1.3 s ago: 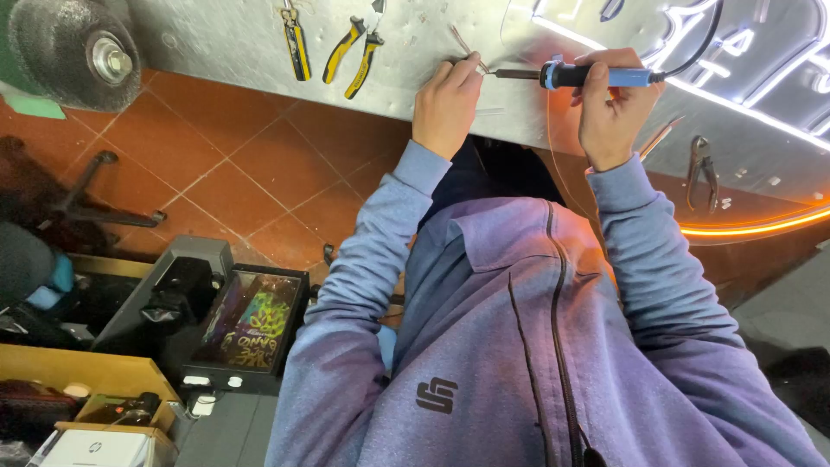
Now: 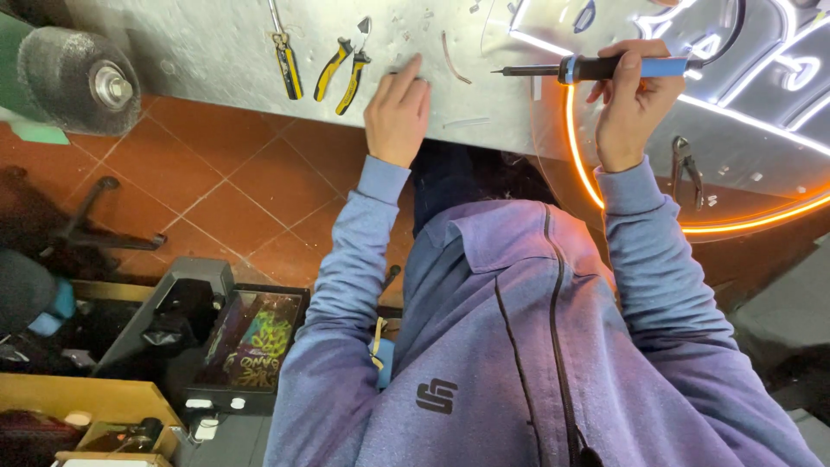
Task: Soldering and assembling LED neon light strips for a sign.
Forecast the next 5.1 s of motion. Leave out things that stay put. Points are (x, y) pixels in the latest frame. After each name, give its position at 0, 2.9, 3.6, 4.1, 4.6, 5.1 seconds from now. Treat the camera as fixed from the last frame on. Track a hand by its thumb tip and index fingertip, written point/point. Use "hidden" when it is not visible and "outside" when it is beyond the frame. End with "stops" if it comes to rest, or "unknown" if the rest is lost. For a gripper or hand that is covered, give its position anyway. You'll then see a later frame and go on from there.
blue and black soldering iron: (597, 69) outside outside outside outside outside
short piece of clear wire: (450, 61) hidden hidden outside outside outside
left hand: (425, 82)/(421, 93) outside outside outside outside outside
right hand: (630, 53)/(608, 54) outside outside outside outside outside

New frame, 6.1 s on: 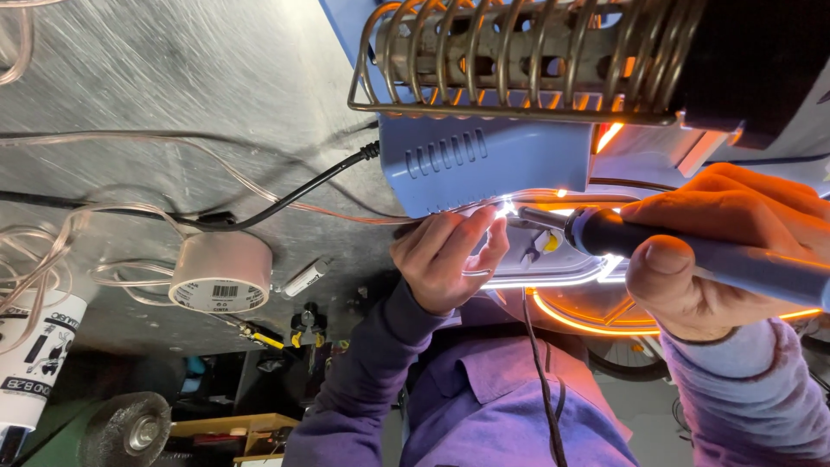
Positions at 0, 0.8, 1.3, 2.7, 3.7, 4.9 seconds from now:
blue and black soldering iron: (620, 236) (624, 228) (614, 223) (611, 224) (613, 219) (829, 219)
left hand: (488, 217)/(491, 207) (486, 213)/(488, 203) (487, 213)/(489, 201) (484, 213)/(486, 201) (484, 214)/(483, 203) (479, 311)/(482, 321)
right hand: (640, 240)/(638, 212) (657, 219)/(656, 206) (636, 209)/(640, 201) (630, 210)/(634, 201) (650, 200)/(646, 194) outside

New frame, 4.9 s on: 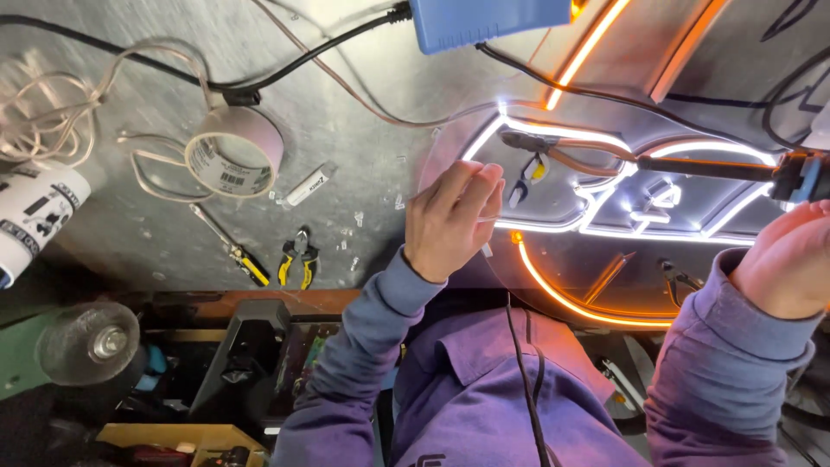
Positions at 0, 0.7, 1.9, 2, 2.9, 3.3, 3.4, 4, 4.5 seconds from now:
blue and black soldering iron: (798, 178) outside outside outside (628, 170) (620, 164) (623, 169) (626, 188) (669, 178)
left hand: (490, 182)/(496, 170) (574, 166)/(572, 165) (547, 174)/(563, 159) (538, 179)/(559, 163) (497, 149)/(523, 142) (502, 163)/(523, 148) (495, 184)/(505, 151) (496, 171)/(500, 137) (482, 147)/(474, 141)
right hand: outside/(829, 222) outside outside outside (578, 186)/(597, 192) (577, 180)/(593, 189) (572, 184)/(593, 193) (567, 193)/(605, 218) (623, 189)/(653, 200)

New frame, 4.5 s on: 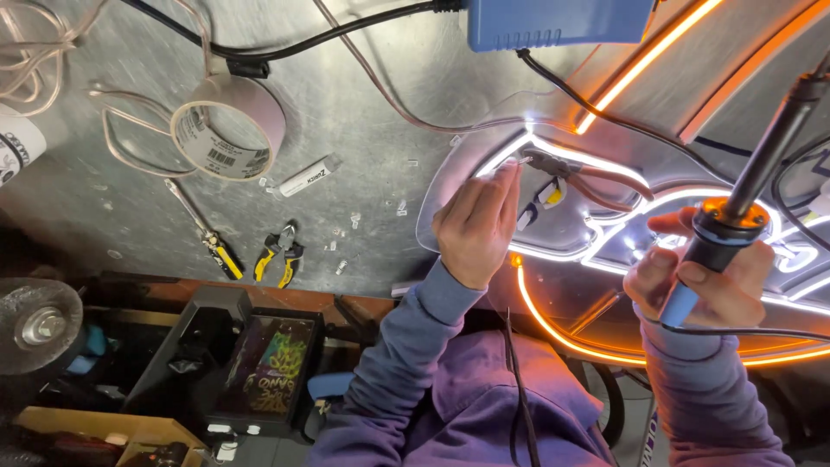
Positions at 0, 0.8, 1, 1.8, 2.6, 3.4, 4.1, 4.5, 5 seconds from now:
blue and black soldering iron: (717, 241) (731, 293) (734, 289) (720, 309) (715, 303) (744, 259) (733, 266) (712, 267) (720, 250)
short piece of clear wire: hidden hidden hidden (534, 183) (524, 187) (632, 250) (600, 255) (599, 256) (589, 247)
left hand: (513, 170)/(509, 163) (504, 168)/(518, 149) (516, 163)/(524, 148) (506, 166)/(514, 149) (506, 169)/(520, 151) (614, 258)/(625, 238) (590, 259)/(597, 235) (591, 261)/(600, 239) (580, 258)/(590, 237)
right hand: (661, 243)/(697, 262) (688, 282)/(704, 297) (685, 272)/(682, 283) (690, 336)/(665, 274) (691, 331)/(676, 269) (677, 297)/(708, 255) (670, 295)/(683, 243) (679, 307)/(654, 281) (644, 277)/(691, 256)

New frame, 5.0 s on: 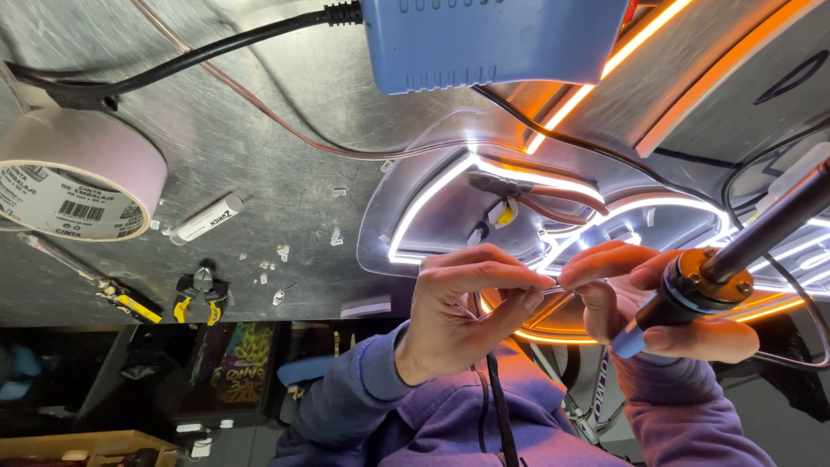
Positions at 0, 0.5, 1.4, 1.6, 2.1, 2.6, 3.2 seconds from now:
blue and black soldering iron: (690, 293) (665, 290) (668, 273) (671, 270) (667, 263) (699, 258) (692, 254)
short piece of clear wire: (545, 288) (498, 303) (491, 299) (483, 295) (532, 269) hidden hidden
left hand: (535, 302)/(545, 287) (524, 301)/(543, 284) (523, 294)/(535, 283) (521, 292)/(532, 280) (517, 273)/(520, 259) (454, 192)/(465, 181) (461, 185)/(476, 173)
right hand: (606, 313)/(658, 304) (602, 314)/(647, 310) (593, 315)/(660, 310) (560, 294)/(651, 324) (554, 289)/(654, 308) (592, 301)/(661, 310) (595, 300)/(667, 308)

